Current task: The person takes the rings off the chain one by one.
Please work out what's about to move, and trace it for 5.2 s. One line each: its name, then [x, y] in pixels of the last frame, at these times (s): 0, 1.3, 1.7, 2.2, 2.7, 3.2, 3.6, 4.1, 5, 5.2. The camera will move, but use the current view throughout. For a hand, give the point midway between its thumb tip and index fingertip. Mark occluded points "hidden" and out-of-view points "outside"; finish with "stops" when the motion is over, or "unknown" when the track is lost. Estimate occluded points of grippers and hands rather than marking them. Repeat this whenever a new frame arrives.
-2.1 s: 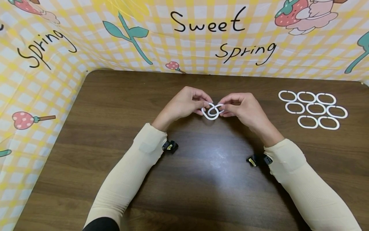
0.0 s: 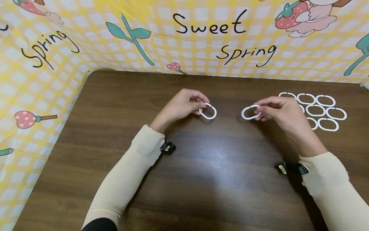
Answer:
white plastic C-ring: [208, 111] [209, 112] [210, 112] [210, 113] [211, 114] [219, 114] [238, 116] [267, 120] [289, 121] [287, 121]
white plastic C-ring: [251, 112] [319, 134] [321, 136] stops
left hand: [200, 105] [201, 106] [202, 107] [203, 108] [203, 108] [211, 110] [229, 112] [256, 116] [276, 116] [276, 117]
right hand: [247, 107] [317, 127] [320, 130] [320, 132] [321, 132] [320, 126] [315, 122] [307, 119] [303, 115] [302, 115]

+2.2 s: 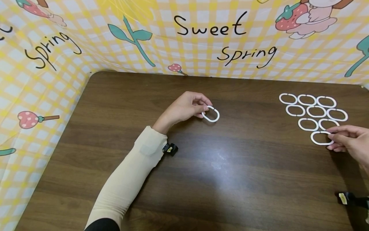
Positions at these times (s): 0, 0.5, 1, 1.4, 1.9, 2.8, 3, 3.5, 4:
white plastic C-ring: [210, 114] [211, 114] [220, 115] [239, 117] [267, 121] [289, 122] stops
left hand: [203, 108] [204, 109] [211, 110] [229, 113] [256, 116] [277, 117] stops
right hand: [321, 133] [321, 133] [320, 127] [315, 123] [307, 120] [303, 116] stops

